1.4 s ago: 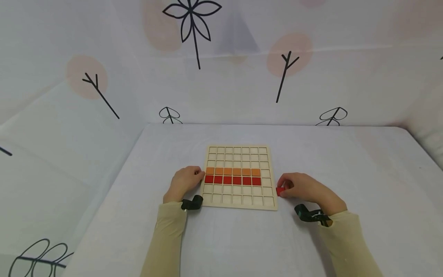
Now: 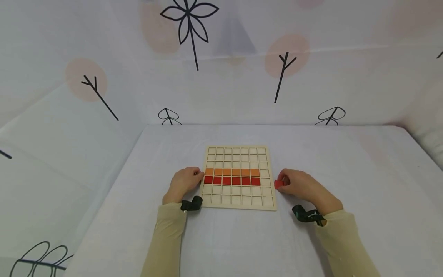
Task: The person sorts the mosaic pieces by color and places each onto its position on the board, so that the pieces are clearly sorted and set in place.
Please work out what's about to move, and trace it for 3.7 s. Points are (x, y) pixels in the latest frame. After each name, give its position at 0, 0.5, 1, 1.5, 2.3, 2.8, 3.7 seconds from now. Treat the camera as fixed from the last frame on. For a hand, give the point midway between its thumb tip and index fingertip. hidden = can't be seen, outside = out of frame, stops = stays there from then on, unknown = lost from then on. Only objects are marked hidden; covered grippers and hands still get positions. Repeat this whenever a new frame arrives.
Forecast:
red square mosaic tile: (278, 184) (278, 183) (279, 182) (279, 176) (268, 181) stops
right hand: (286, 188) (286, 184) (287, 182) (286, 176) (277, 180) (277, 181) (274, 184)

